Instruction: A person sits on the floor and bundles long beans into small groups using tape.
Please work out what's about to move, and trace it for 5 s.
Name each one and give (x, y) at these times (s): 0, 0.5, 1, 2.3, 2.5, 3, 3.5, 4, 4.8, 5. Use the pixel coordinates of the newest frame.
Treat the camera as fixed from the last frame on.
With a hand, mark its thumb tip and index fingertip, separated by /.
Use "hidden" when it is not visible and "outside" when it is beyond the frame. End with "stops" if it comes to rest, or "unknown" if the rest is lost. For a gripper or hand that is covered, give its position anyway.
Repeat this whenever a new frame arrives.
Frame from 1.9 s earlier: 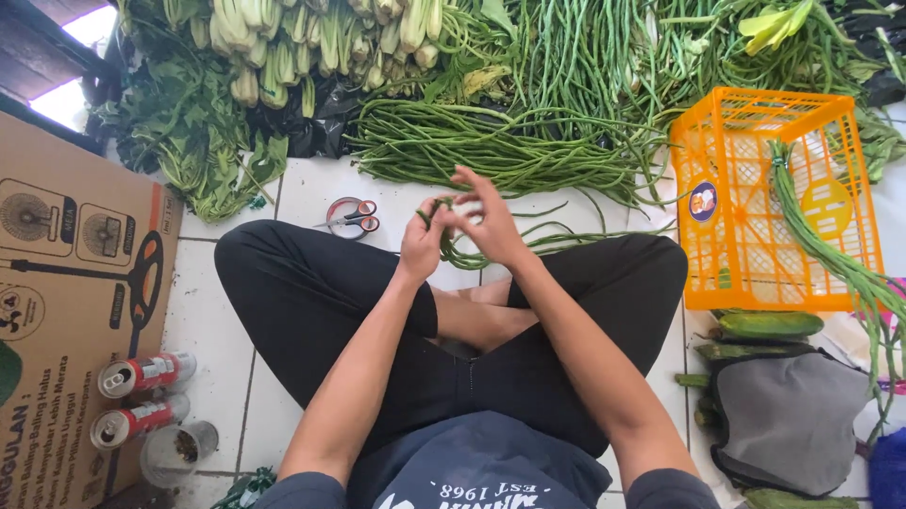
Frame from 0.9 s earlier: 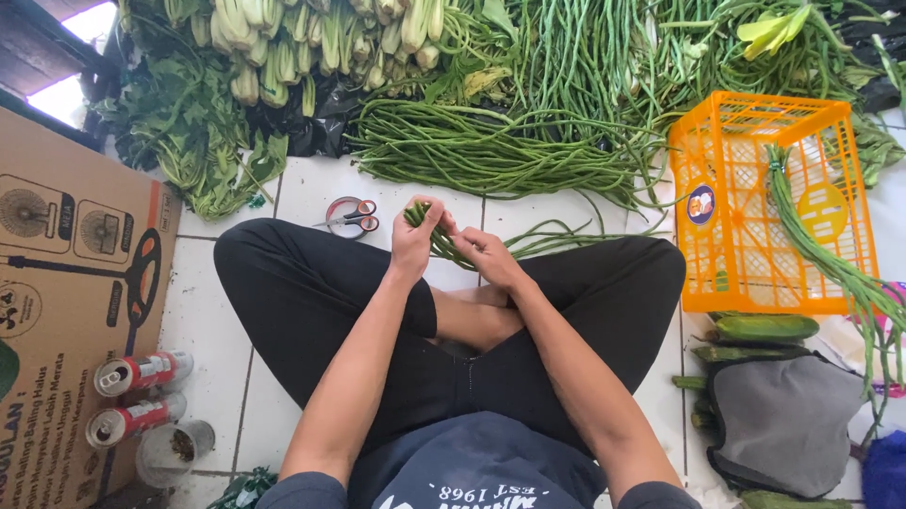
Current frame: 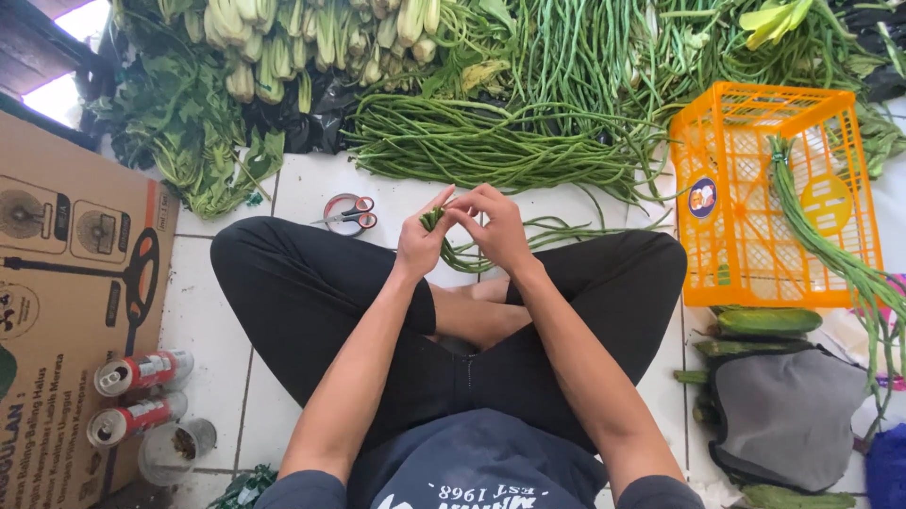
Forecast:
small bunch of long beans: (484, 263) (479, 260) (469, 258) (506, 238) (533, 238) (532, 255) (544, 261) (519, 250) (515, 236) (515, 238)
left hand: (453, 213)/(453, 188) (449, 215)/(449, 184) (452, 216)/(456, 185) (348, 177)/(390, 207) (345, 178)/(391, 207) (402, 177)/(415, 211) (397, 194)/(411, 216) (397, 199)/(408, 217) (396, 195)/(401, 201) (394, 193)/(398, 198)
right hand: (446, 212)/(448, 206) (441, 211)/(445, 209) (442, 207)/(443, 202) (600, 227)/(593, 208) (638, 215)/(636, 199) (621, 232)/(626, 195) (474, 274)/(476, 245) (520, 246)/(516, 236) (519, 241)/(520, 223) (517, 243)/(520, 224)

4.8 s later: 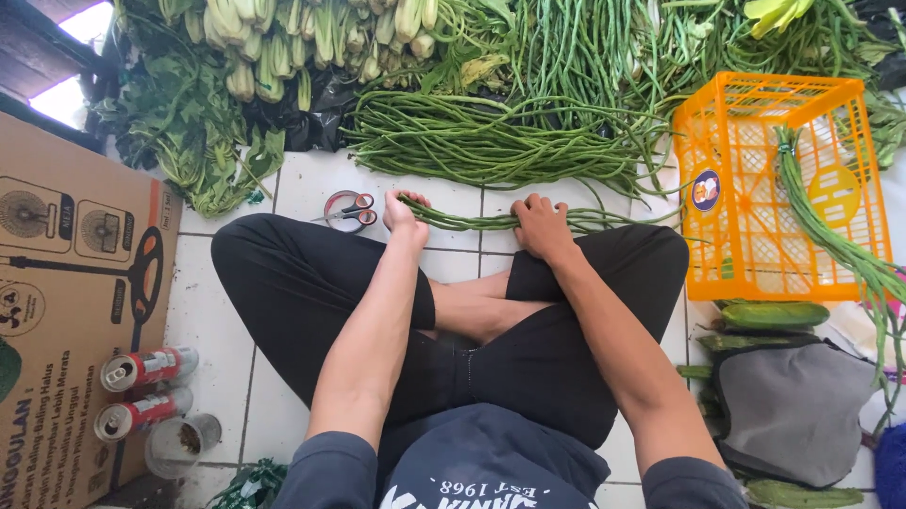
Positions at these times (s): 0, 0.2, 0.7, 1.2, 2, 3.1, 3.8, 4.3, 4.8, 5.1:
small bunch of long beans: (512, 222) (512, 223) (511, 223) (557, 222) stops
roll of tape: (345, 211) (345, 211) (351, 219) (345, 204) hidden (493, 225) (504, 220) (501, 212) (500, 228) (499, 235)
scissors with red and black handles: (354, 212) (354, 212) (365, 213) (365, 205) (388, 188) stops
left hand: (396, 186)/(402, 192) (395, 185)/(399, 189) (364, 201)/(353, 200) (373, 227)/(354, 206) (369, 202)/(362, 178) (503, 250)/(484, 193) (503, 242)/(483, 200) (497, 235)/(472, 191) (503, 252)/(486, 201) (500, 257)/(486, 203)
right hand: (520, 231)/(522, 213) (519, 233)/(522, 215) (521, 235)/(521, 207) (520, 234)/(521, 191) (518, 233)/(521, 192) (499, 223)/(498, 198) (518, 207)/(508, 196) (503, 219)/(510, 193) (494, 230)/(500, 204) (501, 225)/(502, 211)

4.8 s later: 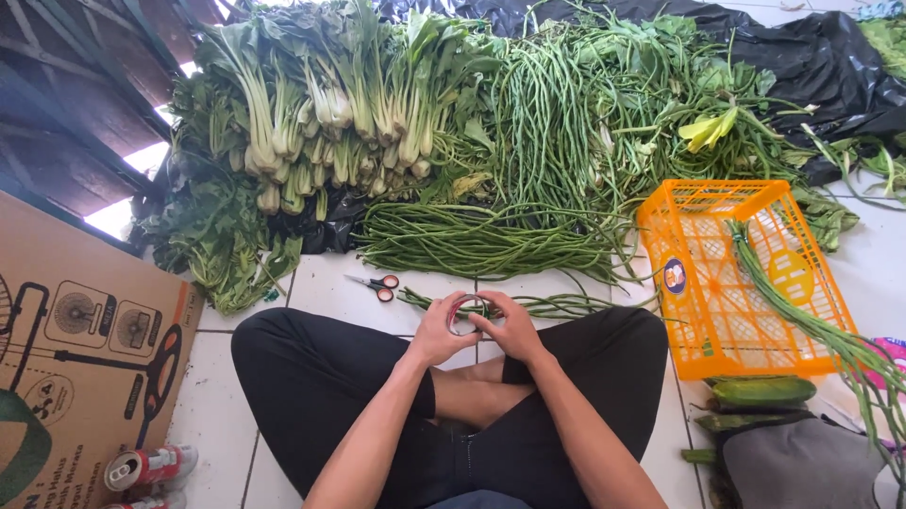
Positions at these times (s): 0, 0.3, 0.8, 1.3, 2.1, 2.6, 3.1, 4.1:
left hand: (481, 338)/(464, 293) (479, 342)/(464, 296) (486, 349)/(473, 300) (488, 349)/(478, 302) stops

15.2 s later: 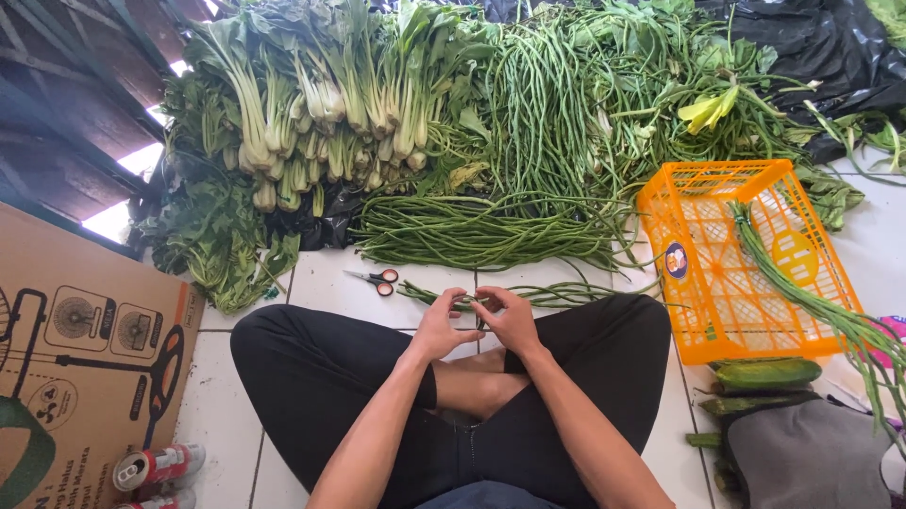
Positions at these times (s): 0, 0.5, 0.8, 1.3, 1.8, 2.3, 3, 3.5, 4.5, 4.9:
roll of tape: (469, 314) (469, 315) (471, 319) (474, 332) (476, 331) (472, 326) (472, 319) (472, 319) (471, 320) (473, 327)
left hand: (481, 336)/(467, 292) (483, 335)/(469, 294) (481, 342)/(472, 300) (479, 357)/(478, 311) (477, 355)/(476, 312) (478, 349)/(473, 306) (484, 341)/(473, 298) (483, 347)/(473, 300) (482, 342)/(472, 299) (482, 352)/(477, 304)
right hand: (472, 308)/(475, 293) (477, 306)/(472, 296) (486, 311)/(477, 303) (488, 315)/(488, 319) (489, 320)/(494, 320) (485, 319)/(480, 301) (475, 310)/(477, 292) (478, 309)/(477, 298) (477, 307)/(475, 299) (486, 314)/(480, 304)

